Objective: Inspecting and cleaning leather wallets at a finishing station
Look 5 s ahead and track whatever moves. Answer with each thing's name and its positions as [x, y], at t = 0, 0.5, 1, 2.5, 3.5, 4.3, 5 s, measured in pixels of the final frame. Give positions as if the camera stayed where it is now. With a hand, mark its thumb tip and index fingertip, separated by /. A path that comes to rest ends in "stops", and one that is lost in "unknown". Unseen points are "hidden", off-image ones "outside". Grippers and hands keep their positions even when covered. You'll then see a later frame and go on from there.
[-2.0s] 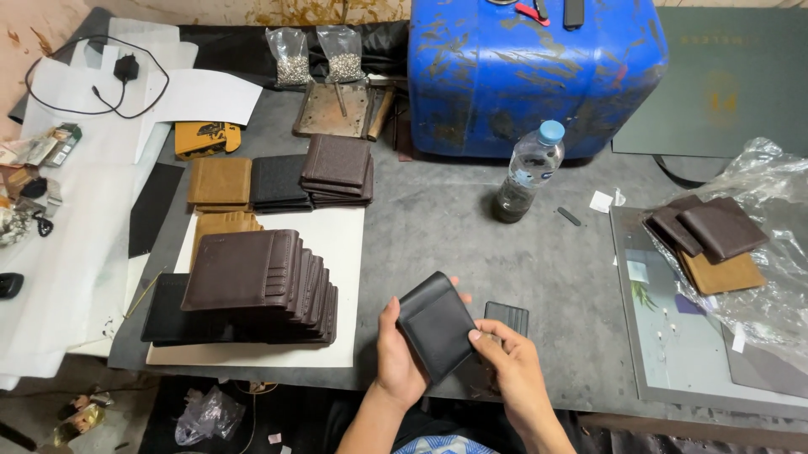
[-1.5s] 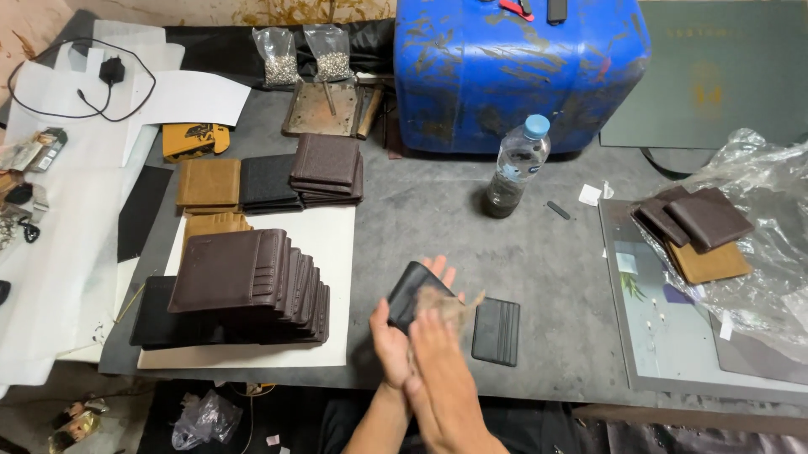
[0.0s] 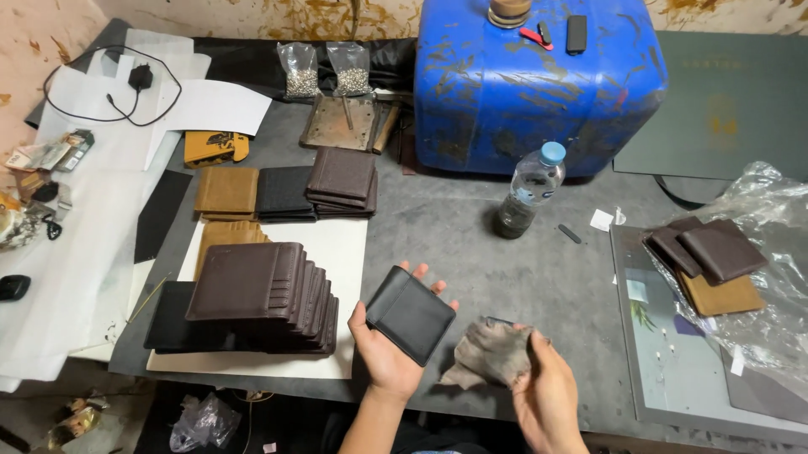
black leather bifold wallet: [410, 314] [438, 326] [439, 324] [456, 315] [467, 180] [523, 250] [490, 244]
small stained beige cloth: [489, 353] [514, 316] [486, 318] [502, 309] [586, 181] [567, 259] [568, 285]
clear plastic bottle with blue cap: [530, 190] [530, 190] [530, 190] [530, 190] [529, 179] [484, 215] [514, 248]
left hand: [363, 301]/[408, 265] [457, 318]/[461, 289] [455, 320]/[456, 293] [453, 296]/[470, 276] [539, 198]/[510, 148] [539, 249]/[543, 223] [493, 274]/[514, 245]
right hand: [534, 334]/[513, 329] [532, 321]/[525, 299] [493, 327]/[501, 301] [515, 300]/[498, 296] [582, 183]/[600, 160] [571, 255]/[576, 242] [549, 271]/[564, 270]

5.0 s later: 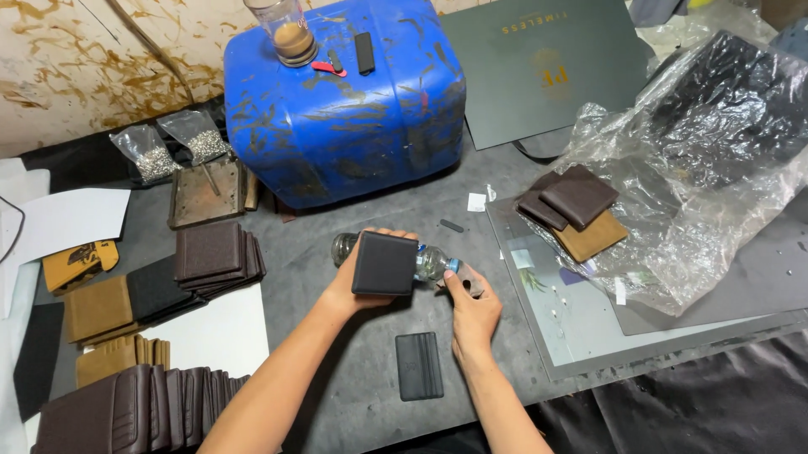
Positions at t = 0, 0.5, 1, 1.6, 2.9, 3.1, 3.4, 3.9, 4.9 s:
black leather bifold wallet: [385, 265] [399, 278] [396, 278] [355, 234] [316, 351] [322, 350] [333, 356] [311, 369] [327, 357]
small stained beige cloth: [467, 279] [465, 283] [467, 287] [486, 266] [341, 376] [327, 412] [317, 430] [321, 386] [293, 431]
clear plastic bottle with blue cap: [410, 260] [386, 250] [391, 255] [412, 213] [396, 241] stops
left hand: [398, 292]/[408, 257] [420, 269]/[423, 241] [421, 270]/[424, 241] [442, 245]/[412, 207] [273, 345]/[324, 289] [269, 359]/[325, 298] [275, 369]/[339, 307] [265, 370]/[335, 313] [267, 371]/[328, 309]
right hand: [444, 273]/[461, 264] [444, 276]/[456, 265] [453, 280]/[462, 269] [492, 270]/[491, 266] [352, 396]/[337, 363] [334, 446]/[327, 381] outside/[318, 381] [317, 442]/[314, 361] outside/[296, 386]

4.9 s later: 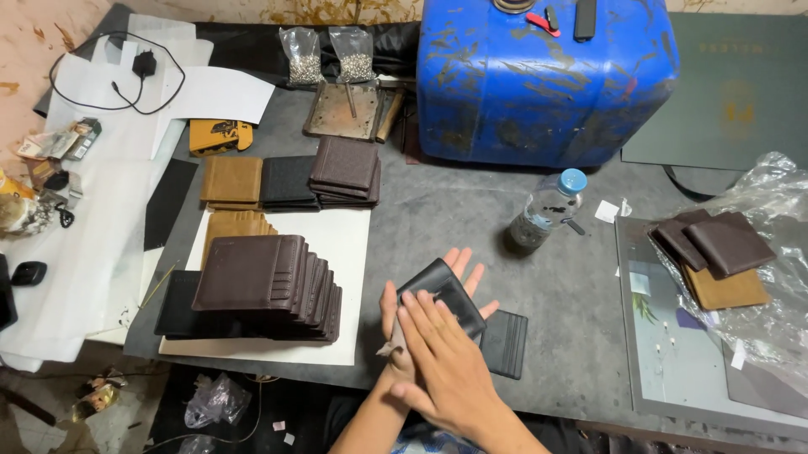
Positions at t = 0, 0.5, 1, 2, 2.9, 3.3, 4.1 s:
black leather bifold wallet: [442, 294] [429, 292] [431, 293] [506, 315] [423, 305] [428, 295] [422, 293]
small stained beige cloth: [398, 346] [420, 355] [441, 312] [560, 288] [523, 286] [482, 311] [426, 350]
left hand: [388, 284]/[452, 251] [375, 280]/[434, 236] [406, 298]/[455, 250] [477, 410]/[494, 388] [389, 284]/[441, 273] [394, 277]/[458, 273] [383, 300]/[444, 271]
right hand: [402, 381]/[408, 308] [424, 385]/[444, 325] [425, 357]/[443, 296] [541, 289]/[543, 281] [504, 288]/[514, 280] [489, 318]/[478, 300] [442, 355]/[429, 327]

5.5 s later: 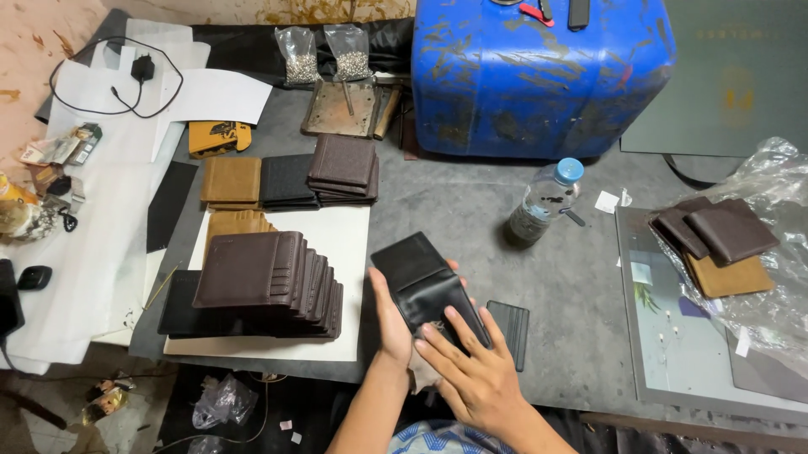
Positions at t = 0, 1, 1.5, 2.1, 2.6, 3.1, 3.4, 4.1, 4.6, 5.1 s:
small stained beige cloth: [423, 367] [438, 357] [458, 328] [429, 333] [435, 293] [443, 299] [439, 295] [437, 364] [513, 334] [497, 334]
left hand: [372, 270]/[451, 272] [389, 282]/[454, 261] [379, 278]/[447, 250] [391, 287]/[458, 263] [405, 287]/[458, 264] [396, 283]/[453, 257] [402, 288]/[463, 268] [363, 273]/[425, 246] [428, 317]/[424, 320] [426, 319]/[433, 302]
right hand: [444, 369]/[421, 338] [449, 369]/[441, 332] [463, 346]/[457, 313] [439, 346]/[426, 312] [451, 303]/[443, 268] [455, 312]/[454, 277] [447, 316]/[442, 281] [456, 368]/[434, 338] [526, 335]/[513, 315] [478, 349]/[480, 321]

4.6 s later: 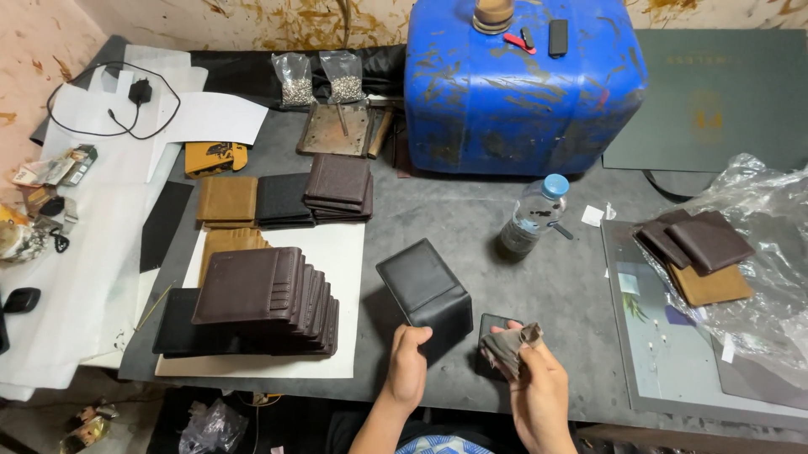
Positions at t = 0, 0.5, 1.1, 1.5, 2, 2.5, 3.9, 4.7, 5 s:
black leather bifold wallet: [427, 298] [434, 309] [460, 345] [461, 365] [448, 333] [440, 313] [440, 309] stops
small stained beige cloth: [509, 346] [493, 346] [441, 394] [486, 376] [516, 341] [473, 326] [459, 342] [458, 316] [452, 322]
left hand: [425, 330]/[420, 334] [423, 332]/[429, 315] [417, 301]/[455, 295] [437, 322]/[484, 345] [417, 303]/[465, 310] [428, 308]/[432, 289] [420, 315]/[452, 300] [433, 324]/[450, 304] [427, 318]/[451, 305]
right hand: [521, 346]/[507, 326] [474, 361]/[476, 334] [444, 400]/[440, 370] [492, 345]/[484, 344] [524, 328]/[515, 320] [494, 349]/[483, 331] [457, 349]/[463, 339] [454, 332]/[449, 323] [457, 332]/[447, 320]

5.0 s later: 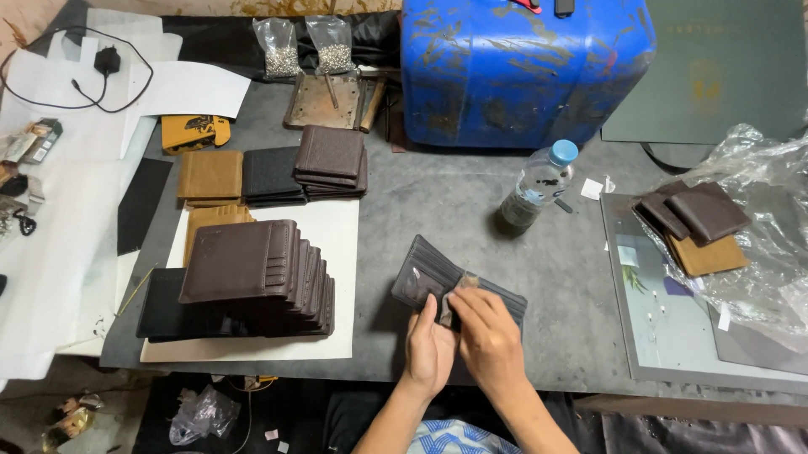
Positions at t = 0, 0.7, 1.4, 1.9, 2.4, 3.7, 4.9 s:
black leather bifold wallet: [437, 282] [426, 291] [418, 299] [430, 290] [432, 283] [435, 297] [429, 299]
small stained beige cloth: [457, 298] [485, 304] [476, 323] [471, 333] [465, 333] [467, 360] [458, 405]
left hand: [429, 295]/[453, 282] [399, 285]/[422, 275] [393, 288]/[400, 278] [407, 283]/[459, 281] [404, 275]/[460, 276] [403, 283]/[472, 300] [408, 290]/[415, 284]
right hand: [462, 308]/[451, 296] [500, 320]/[477, 307] [495, 330]/[476, 321] [478, 349]/[473, 333] [466, 347]/[456, 334] [474, 356]/[464, 345] [469, 398]/[459, 396]

